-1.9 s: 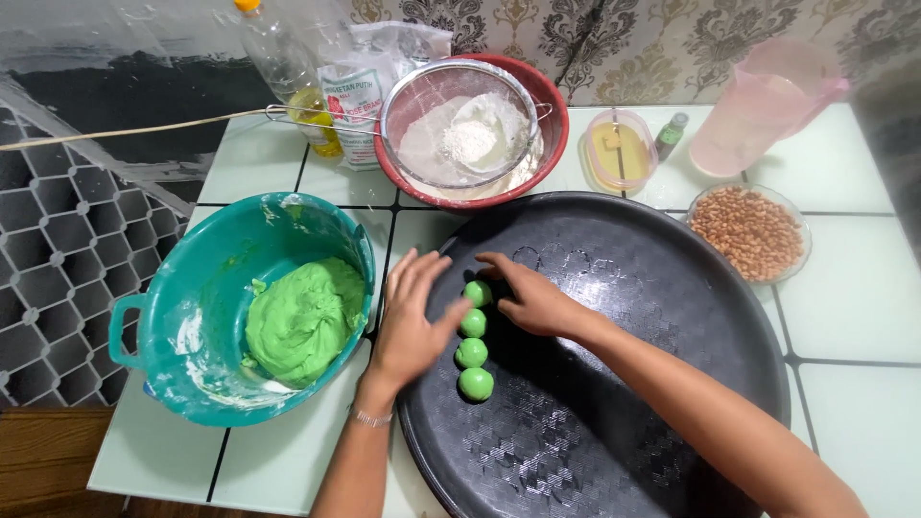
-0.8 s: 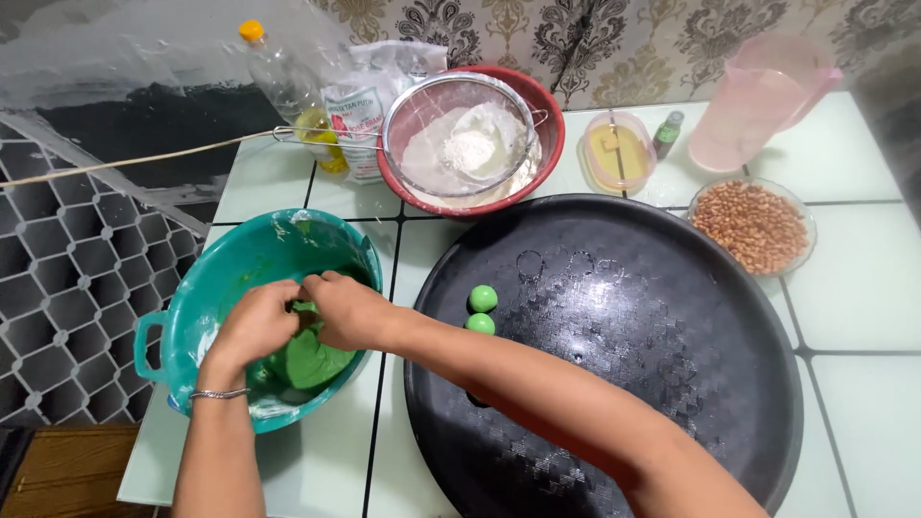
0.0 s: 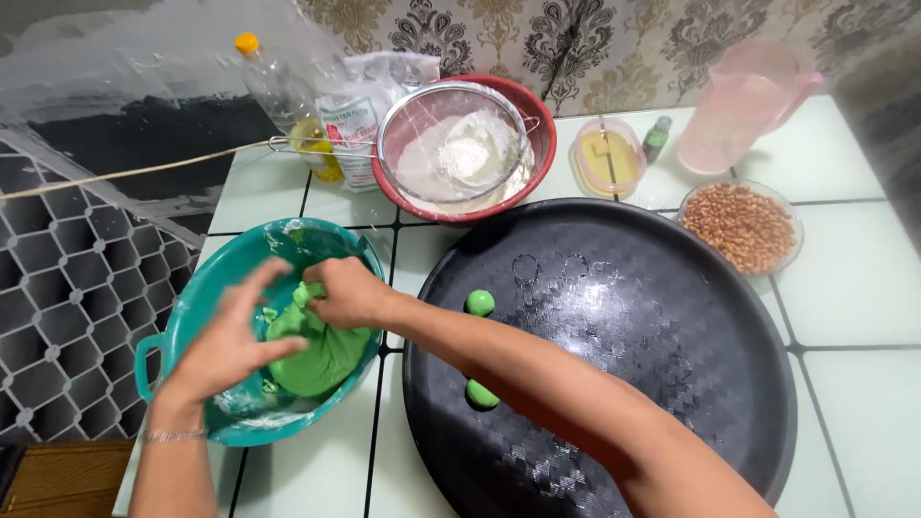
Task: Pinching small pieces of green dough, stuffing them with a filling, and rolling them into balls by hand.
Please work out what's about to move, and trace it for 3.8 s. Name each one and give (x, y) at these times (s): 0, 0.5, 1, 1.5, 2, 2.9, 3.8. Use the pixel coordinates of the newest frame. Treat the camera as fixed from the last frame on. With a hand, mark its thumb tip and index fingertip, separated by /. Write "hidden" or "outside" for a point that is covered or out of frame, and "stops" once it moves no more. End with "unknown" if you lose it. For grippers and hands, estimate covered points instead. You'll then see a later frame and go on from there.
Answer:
large lump of green dough: (317, 347) (335, 346) (331, 350) (326, 351) (332, 348) (335, 350) (339, 352)
left hand: (304, 344)/(279, 265) (337, 312)/(346, 297) (350, 322)/(325, 291) (325, 303)/(334, 306) (336, 318)/(343, 287) (322, 316)/(319, 309) (330, 324)/(321, 310)
right hand: (311, 303)/(308, 289) (301, 268)/(305, 281) (317, 290)/(307, 282) (337, 330)/(297, 286) (313, 301)/(303, 291) (305, 302)/(319, 280) (306, 306)/(309, 310)

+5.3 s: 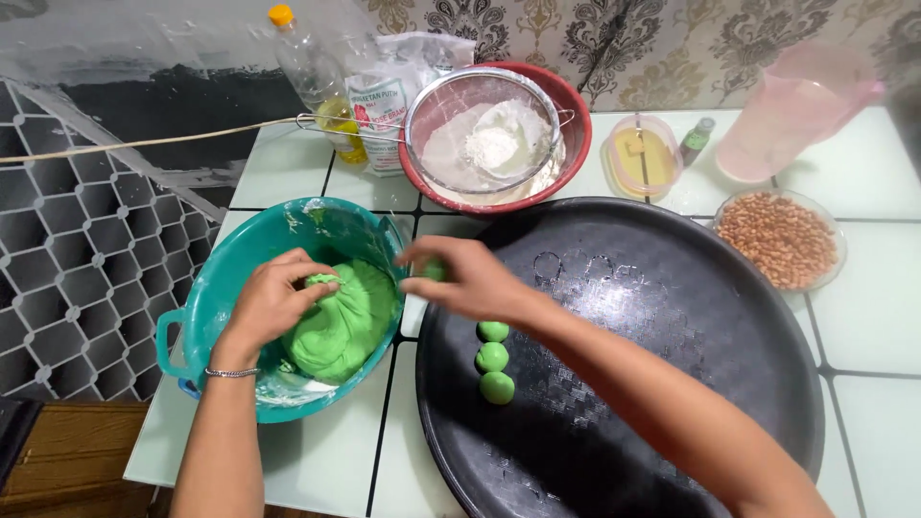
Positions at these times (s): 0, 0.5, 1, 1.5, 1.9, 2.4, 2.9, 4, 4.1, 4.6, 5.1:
small piece of green dough: (433, 269) (387, 256) (339, 244) (290, 230) (365, 236) (581, 245) (587, 301) (537, 285) (533, 281) (535, 258) (511, 239)
left hand: (333, 293)/(337, 278) (321, 280)/(324, 266) (310, 276)/(320, 263) (275, 239)/(289, 219) (354, 231)/(328, 169) (494, 248)/(500, 233) (595, 291)/(607, 276) (539, 266)/(552, 271) (532, 261)/(545, 272) (528, 232)/(566, 249) (504, 215)/(563, 203)
right hand: (403, 285)/(396, 259) (306, 300)/(326, 287) (311, 275)/(321, 291) (311, 280)/(308, 243) (346, 188)/(333, 206) (567, 211)/(553, 241) (584, 323)/(618, 240) (671, 167)/(650, 168) (658, 170)/(655, 164) (648, 153)/(650, 151) (569, 291)/(543, 280)

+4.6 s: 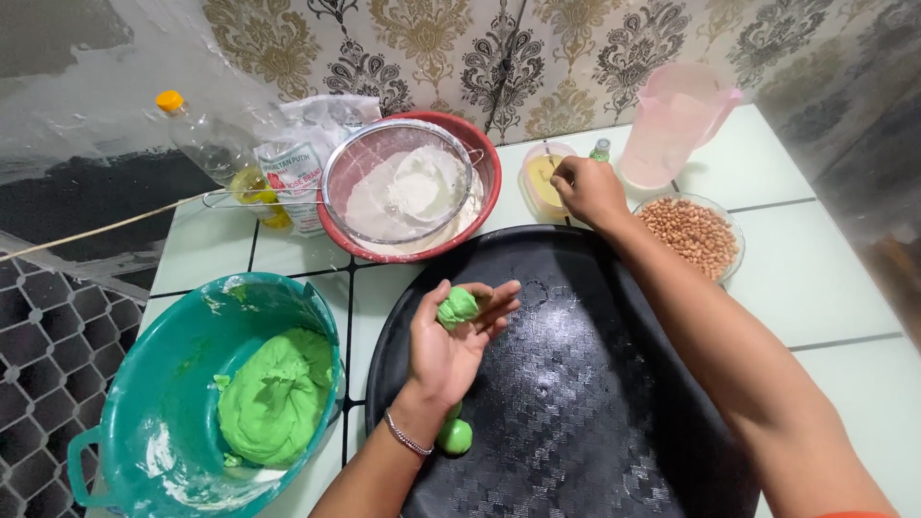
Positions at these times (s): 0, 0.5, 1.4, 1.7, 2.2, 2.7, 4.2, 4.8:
small piece of green dough: (458, 307) (428, 294) (483, 312) (511, 325) hidden hidden hidden hidden
left hand: (446, 281)/(485, 292) (416, 272)/(473, 249) (462, 270)/(494, 293) (504, 307)/(520, 279) (440, 279)/(529, 273) (462, 287)/(557, 277) (498, 321)/(575, 305) (464, 295)/(529, 265)
right hand: (555, 182)/(557, 180) (486, 340)/(461, 332) (525, 345)/(509, 344) (511, 332)/(494, 297) (491, 422)/(450, 358) (521, 363)/(484, 304) (515, 428)/(466, 389) (533, 463)/(465, 423)

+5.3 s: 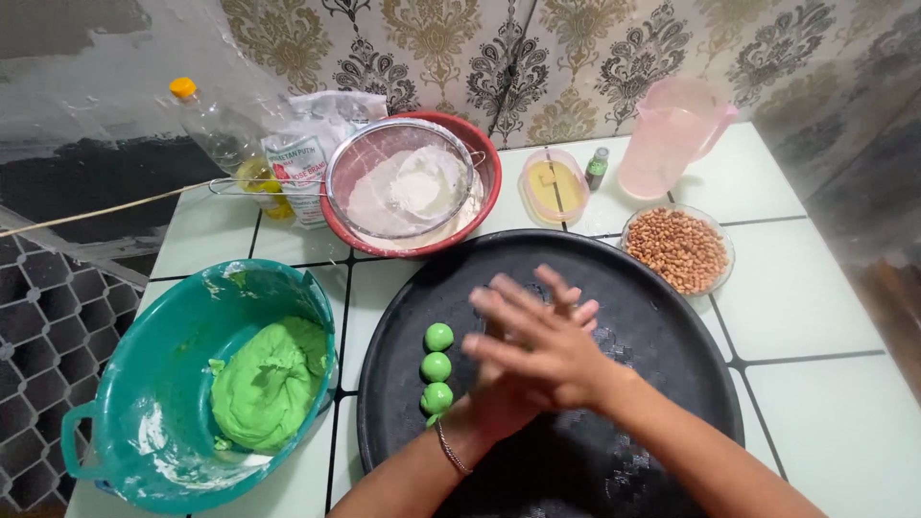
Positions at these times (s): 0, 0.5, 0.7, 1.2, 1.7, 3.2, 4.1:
small piece of green dough: hidden (514, 300) (521, 288) (517, 295) (526, 304) (572, 290) (542, 321)
left hand: (481, 294)/(544, 273) (512, 296)/(515, 285) (529, 311)/(519, 276) (517, 303)/(510, 280) (528, 311)/(520, 292) (390, 279)/(398, 269) (516, 314)/(517, 302)
right hand: (504, 390)/(464, 352) (527, 328)/(518, 281) (534, 302)/(528, 284) (540, 301)/(527, 291) (543, 304)/(527, 290) (554, 289)/(550, 271) (525, 324)/(516, 306)

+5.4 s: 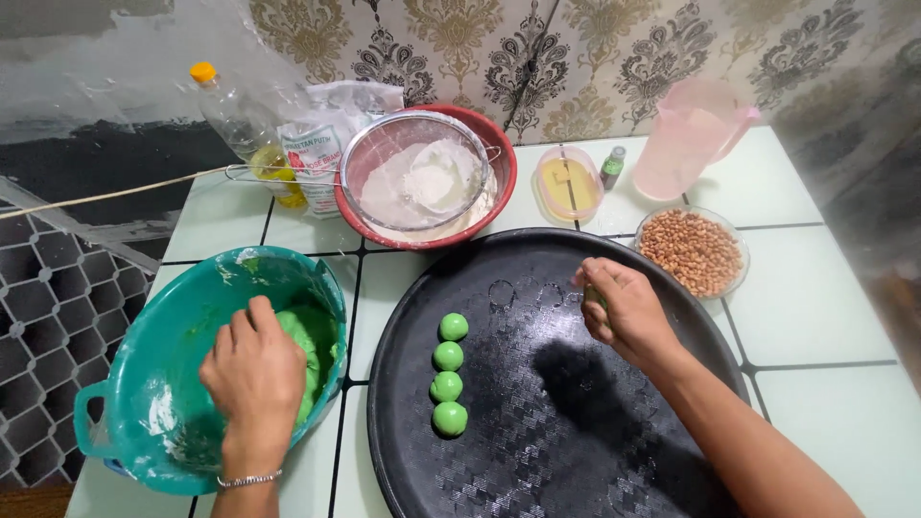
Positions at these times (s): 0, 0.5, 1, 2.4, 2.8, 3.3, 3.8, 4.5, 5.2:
small piece of green dough: (593, 295) (544, 351) (543, 329) (522, 342) (537, 332) (479, 313) (459, 312) (469, 323) (479, 331)
left hand: (273, 333)/(277, 316) (542, 301)/(590, 323) (502, 304)/(570, 305) (464, 270)/(545, 270) (530, 325)/(539, 317) (522, 314)/(502, 278) (485, 295)/(491, 282) (493, 326)/(500, 317) (494, 303)/(504, 298)
right hand: (590, 260)/(582, 282) (539, 360)/(518, 313) (524, 339)/(506, 291) (519, 393)/(477, 337) (515, 339)/(516, 270) (517, 342)/(509, 332) (526, 348)/(502, 329) (529, 363)/(520, 358) (533, 356)/(507, 347)

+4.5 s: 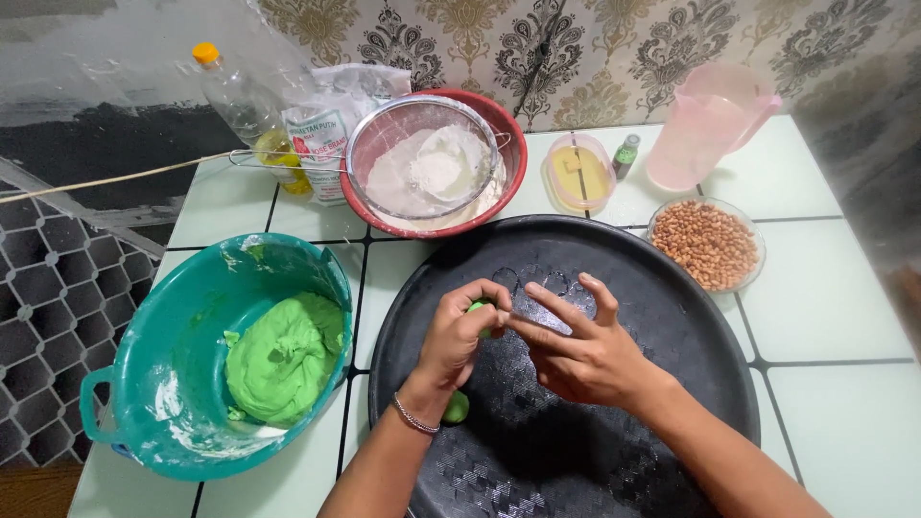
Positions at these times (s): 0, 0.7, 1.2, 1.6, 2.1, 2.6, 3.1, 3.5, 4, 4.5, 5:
small piece of green dough: (479, 314) (489, 322) hidden hidden hidden (538, 330) (545, 287) (540, 292) (539, 302) (550, 299) (541, 302)
left hand: (503, 318)/(510, 308) (504, 294)/(515, 289) (463, 272)/(561, 264) (477, 278)/(565, 271) (486, 288)/(579, 286) (499, 282)/(572, 282) (553, 306)/(554, 267) (542, 295)/(536, 278) (539, 293)/(534, 271) (543, 297)/(523, 265) (538, 291)/(540, 292)
right hand: (540, 355)/(530, 350) (545, 348)/(519, 339) (539, 388)/(502, 324) (548, 420)/(495, 361) (531, 440)/(464, 404) (529, 376)/(485, 329) (547, 314)/(548, 270) (551, 321)/(547, 272) (554, 305)/(542, 290) (558, 292)/(546, 284) (560, 293)/(544, 296)

